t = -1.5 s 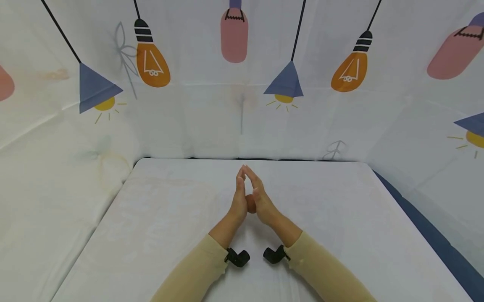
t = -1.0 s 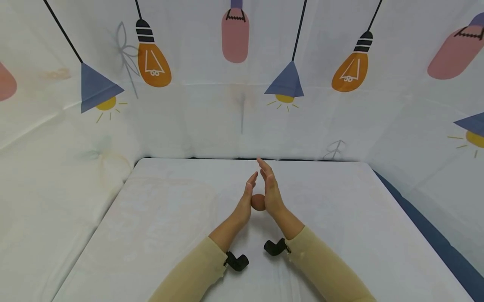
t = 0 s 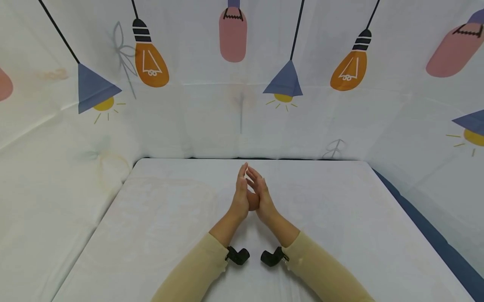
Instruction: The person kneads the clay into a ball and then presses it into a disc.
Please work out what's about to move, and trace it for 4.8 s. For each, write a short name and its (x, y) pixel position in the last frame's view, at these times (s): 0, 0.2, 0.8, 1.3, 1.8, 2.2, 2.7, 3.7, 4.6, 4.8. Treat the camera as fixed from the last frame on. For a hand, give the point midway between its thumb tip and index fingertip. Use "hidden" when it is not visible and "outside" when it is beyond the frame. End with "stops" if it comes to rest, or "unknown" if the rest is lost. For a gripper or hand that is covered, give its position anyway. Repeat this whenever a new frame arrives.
left hand: (245, 170) (246, 172) (251, 178) (245, 173) (238, 170) (242, 171) (247, 175) (242, 170) stops
right hand: (256, 172) (258, 170) (261, 163) (254, 169) (249, 177) (250, 176) (256, 168) (252, 175) (258, 168) (255, 171)

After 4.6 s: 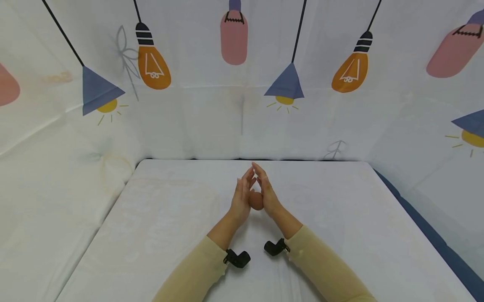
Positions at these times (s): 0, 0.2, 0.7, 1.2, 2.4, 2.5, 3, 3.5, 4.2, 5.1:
right hand: (259, 169) (256, 172) (260, 172) (266, 166) (259, 173) (262, 170) (261, 167) (252, 175) (260, 168) (251, 179)

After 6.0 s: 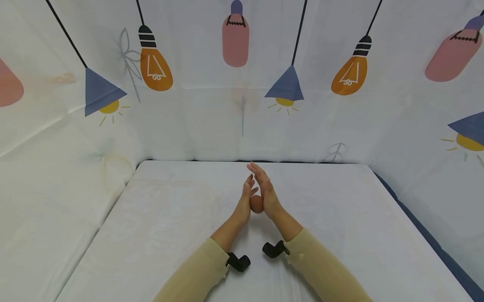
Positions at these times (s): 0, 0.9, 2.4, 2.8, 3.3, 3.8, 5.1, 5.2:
brown clay ball: (256, 204) (252, 205) (255, 203) (253, 204) (252, 204) (268, 193) (307, 183) (306, 184)
left hand: (249, 178) (243, 174) (249, 174) (245, 174) (238, 172) (229, 171) (216, 177) (217, 179)
right hand: (260, 170) (251, 179) (258, 174) (257, 174) (250, 177) (269, 168) (296, 167) (294, 169)

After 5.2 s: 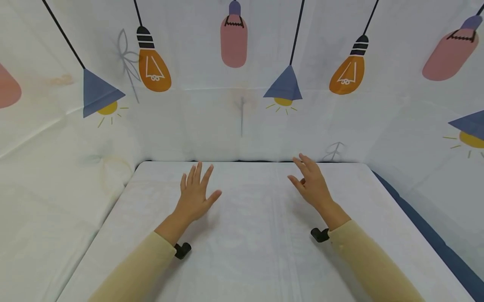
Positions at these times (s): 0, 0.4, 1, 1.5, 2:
left hand: (217, 179) (219, 189) unknown
right hand: (293, 169) (288, 175) (277, 192) stops

